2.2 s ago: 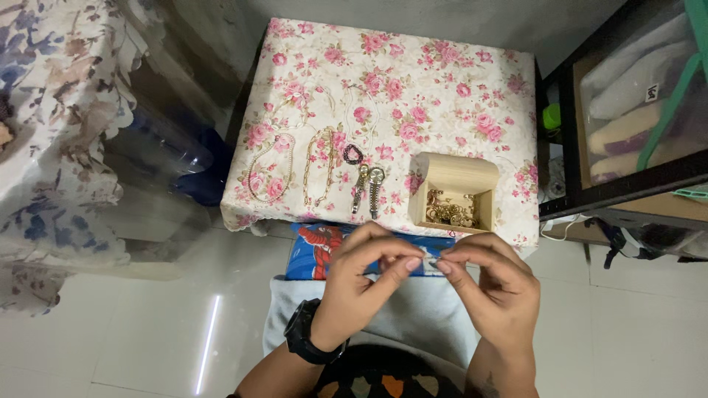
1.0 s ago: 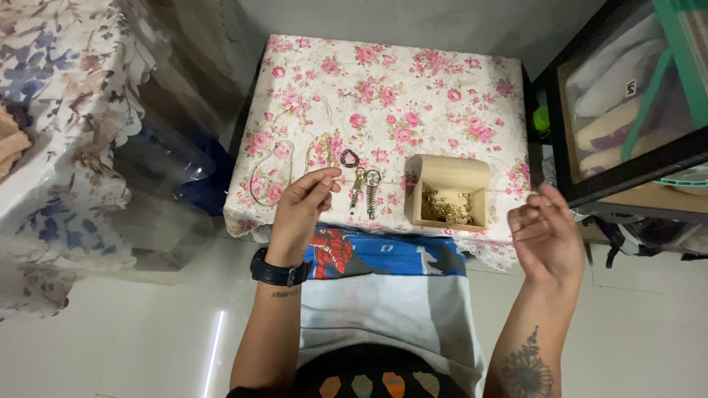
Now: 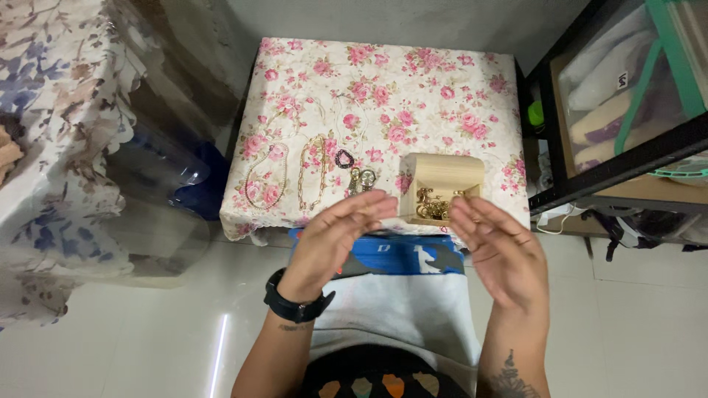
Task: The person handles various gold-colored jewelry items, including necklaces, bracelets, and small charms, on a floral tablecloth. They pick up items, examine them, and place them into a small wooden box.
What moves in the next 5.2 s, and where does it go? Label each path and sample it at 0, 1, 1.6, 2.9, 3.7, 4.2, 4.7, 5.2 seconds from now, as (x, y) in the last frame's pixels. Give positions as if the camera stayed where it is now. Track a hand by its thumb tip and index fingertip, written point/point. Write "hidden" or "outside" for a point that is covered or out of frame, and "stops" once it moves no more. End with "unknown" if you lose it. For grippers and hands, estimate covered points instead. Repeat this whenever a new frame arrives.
gold link chain necklace: (426, 217) (419, 244) (426, 268) (417, 267) (422, 257) (417, 255) (415, 254) (418, 261)
left hand: (362, 215)/(382, 194) (417, 250)/(421, 239) (413, 265)/(416, 266) (408, 262)/(411, 261) (401, 250)/(415, 223) (404, 254)/(423, 225) (405, 255)/(424, 228) (408, 258)/(430, 236)
right hand: (485, 231)/(475, 202) (453, 268)/(424, 229) (432, 273)/(435, 259) (420, 268)/(428, 256) (424, 266)/(435, 255) (419, 263)/(431, 252) (420, 258)/(429, 247) (424, 266)/(430, 256)

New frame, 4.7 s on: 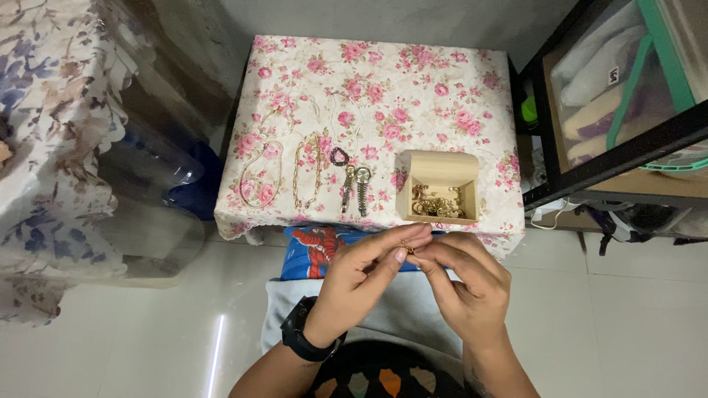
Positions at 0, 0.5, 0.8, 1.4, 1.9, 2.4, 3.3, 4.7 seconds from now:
left hand: (401, 253)/(419, 226) (404, 256)/(425, 234) (403, 259)/(419, 236) (400, 256)/(409, 239) (404, 261)/(410, 246) (401, 264)/(408, 249) (400, 268)/(409, 256) (400, 265)/(405, 257)
right hand: (416, 255)/(424, 245) (420, 264)/(425, 254) (418, 266)/(425, 256) (419, 271)/(427, 260) stops

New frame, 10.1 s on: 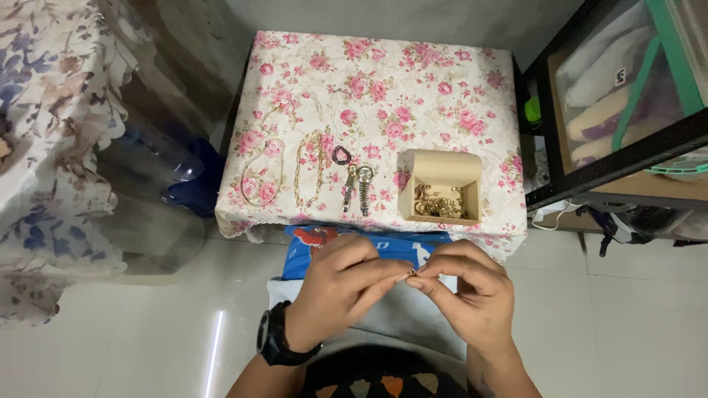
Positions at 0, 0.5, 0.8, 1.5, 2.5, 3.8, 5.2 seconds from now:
gold link chain necklace: (412, 273) (414, 273) (409, 276) (413, 277) (409, 262) (385, 186) (410, 103)
left hand: (397, 279)/(405, 266) (397, 281)/(407, 268) (391, 290)/(400, 275) (399, 281)/(403, 273) (391, 265)/(388, 258) (337, 201)/(346, 203) (329, 197)/(336, 190)
right hand: (413, 280)/(423, 267) (415, 281)/(426, 268) (412, 279)/(418, 270) (416, 284)/(426, 271) (421, 270)/(423, 260) (431, 158)/(421, 161) (411, 94)/(409, 96)

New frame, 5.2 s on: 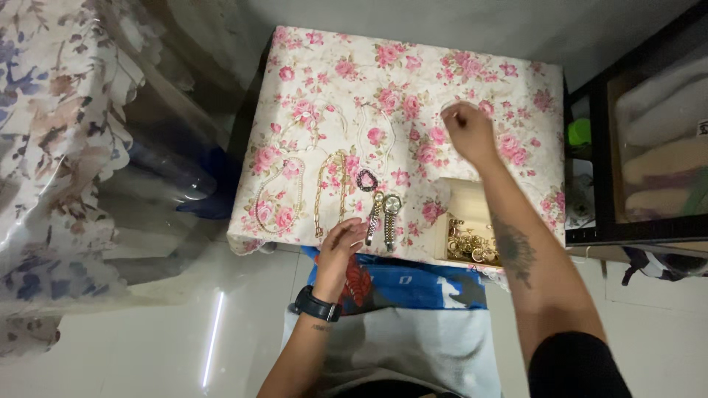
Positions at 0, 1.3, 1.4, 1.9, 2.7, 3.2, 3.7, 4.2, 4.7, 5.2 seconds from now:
gold link chain necklace: (445, 126) (497, 249) (520, 263) (565, 301) (439, 256) (427, 222) (441, 139) (431, 146) (444, 133) (424, 141)
left hand: (352, 231)/(360, 221) (439, 250)/(476, 239) (449, 268)/(475, 250) (446, 294)/(477, 287) (368, 228)/(392, 211) (391, 208)/(405, 195) (409, 130)/(413, 127) (415, 165)/(416, 157) (430, 123)/(430, 108) (410, 165)/(405, 154)
right hand: (447, 117)/(443, 118) (501, 215)/(478, 226) (518, 221)/(484, 225) (566, 247)/(506, 218) (503, 227)/(494, 205) (451, 206)/(442, 194) (454, 129)/(450, 121) (431, 162)/(429, 159) (458, 121)/(453, 117) (427, 167)/(427, 160)

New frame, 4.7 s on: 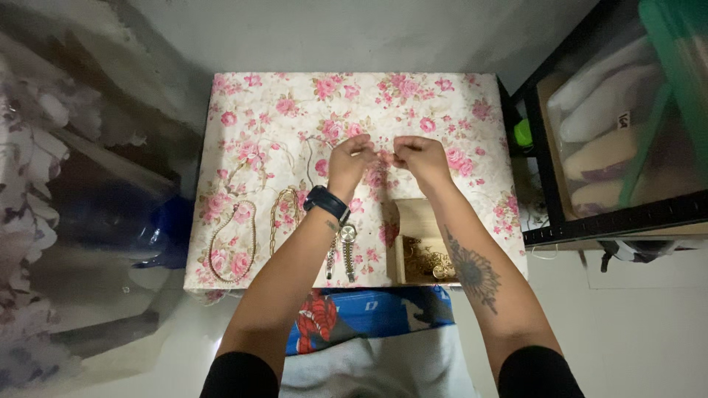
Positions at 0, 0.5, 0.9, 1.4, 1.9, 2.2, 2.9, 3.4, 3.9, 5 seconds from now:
gold link chain necklace: (382, 161) (372, 167) (372, 169) (372, 179) stops
thin gold chain: hidden hidden hidden hidden hidden (450, 266) (459, 279) (454, 273) (444, 287) (422, 325)
left hand: (372, 150)/(370, 135) (366, 190)/(360, 180) (371, 203)/(365, 192) (411, 284)/(409, 259) (412, 289)/(408, 272) (411, 289)/(408, 269) (448, 285)/(447, 254) (425, 258)/(431, 258) (412, 276)/(417, 274) (390, 319)/(394, 304)
right hand: (398, 146)/(394, 141) (383, 189)/(383, 182) (384, 193)/(387, 190) (441, 252)/(438, 244) (430, 258)/(429, 252) (454, 263)/(456, 258) (479, 269)/(473, 263) (491, 264)/(480, 260) (513, 272)/(502, 283) (466, 310)/(450, 297)

